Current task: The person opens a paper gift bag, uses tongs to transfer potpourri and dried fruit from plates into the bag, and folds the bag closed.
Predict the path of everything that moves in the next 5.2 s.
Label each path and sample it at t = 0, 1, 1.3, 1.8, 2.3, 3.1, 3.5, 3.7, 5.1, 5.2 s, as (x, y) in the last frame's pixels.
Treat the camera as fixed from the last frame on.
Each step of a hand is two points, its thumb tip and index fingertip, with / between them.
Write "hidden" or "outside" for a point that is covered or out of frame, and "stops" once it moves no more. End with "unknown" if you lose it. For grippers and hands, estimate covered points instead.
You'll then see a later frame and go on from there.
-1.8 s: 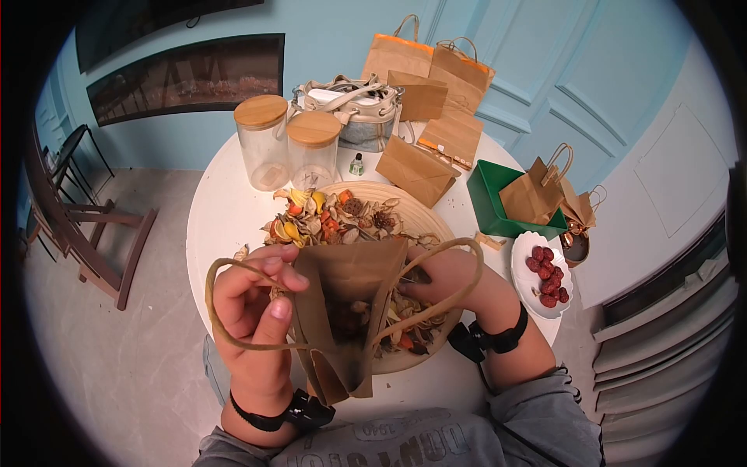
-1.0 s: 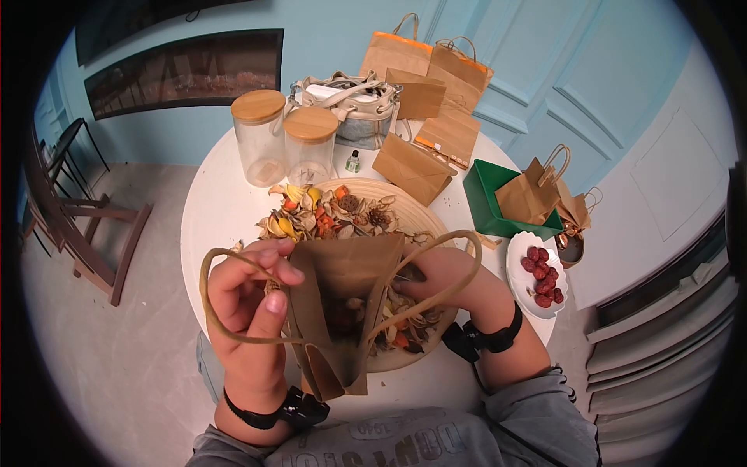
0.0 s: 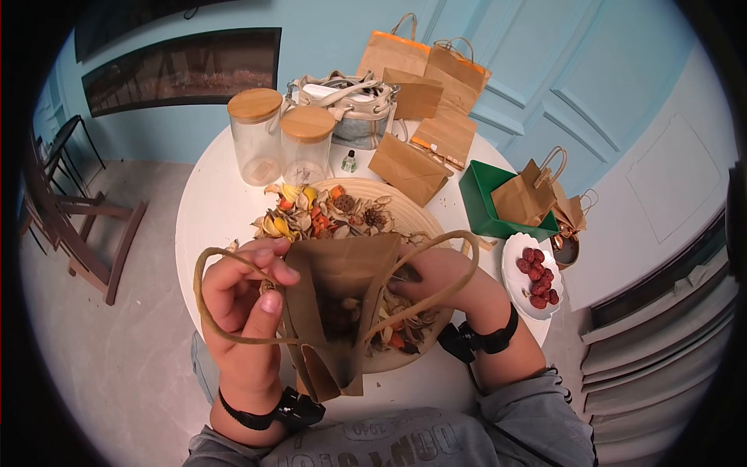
open brown paper gift bag: (335, 305) (339, 305) (337, 306) (340, 308) (342, 307) (340, 310) (338, 317) (339, 320) (344, 314) (345, 313)
metal tongs: hidden hidden hidden (395, 240) (406, 245) (418, 236) (431, 260) (429, 273) (468, 231) (455, 256)
potpourri clump with yellow petal and brown pod: hidden hidden hidden hidden hidden (373, 210) (369, 247) (363, 255) (356, 310) (358, 310)
right hand: (396, 284)/(403, 264) (393, 283)/(402, 265) (393, 276)/(408, 263) (414, 273)/(429, 262) (417, 277)/(421, 263) (436, 258)/(457, 251) (459, 305)/(484, 288) (457, 315)/(477, 292) (493, 263)/(513, 250) (472, 276)/(489, 262)

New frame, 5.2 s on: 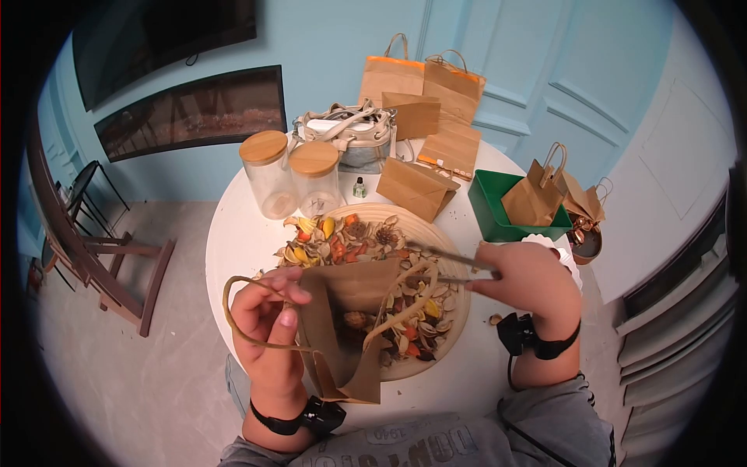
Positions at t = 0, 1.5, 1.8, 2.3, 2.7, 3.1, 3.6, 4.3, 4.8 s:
metal tongs: (458, 266) (431, 234) (408, 251) (436, 239) (429, 260) (427, 259) (425, 259) (422, 260) (421, 263)
right hand: (476, 283)/(491, 268) (463, 270)/(486, 262) (446, 297)/(469, 276) (455, 265)/(479, 255) (452, 281)/(468, 266) (451, 277)/(463, 265) (450, 276)/(461, 265) (447, 281)/(455, 269) (435, 287)/(449, 273)

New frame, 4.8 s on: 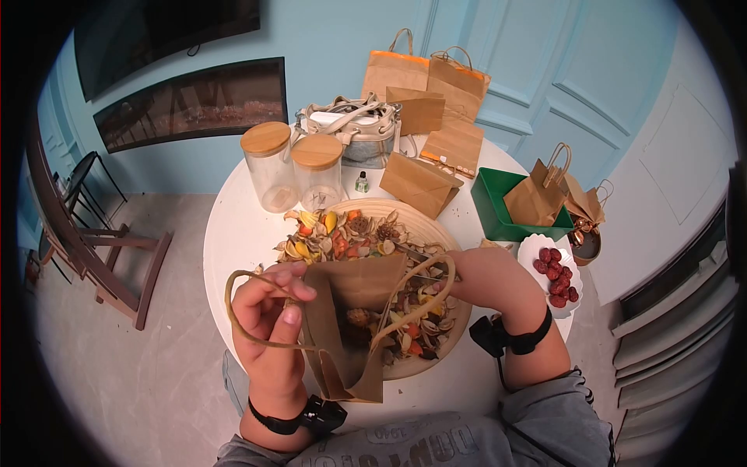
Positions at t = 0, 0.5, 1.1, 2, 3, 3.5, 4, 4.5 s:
metal tongs: (425, 260) (424, 266) (424, 270) hidden (424, 278) (422, 274) stops

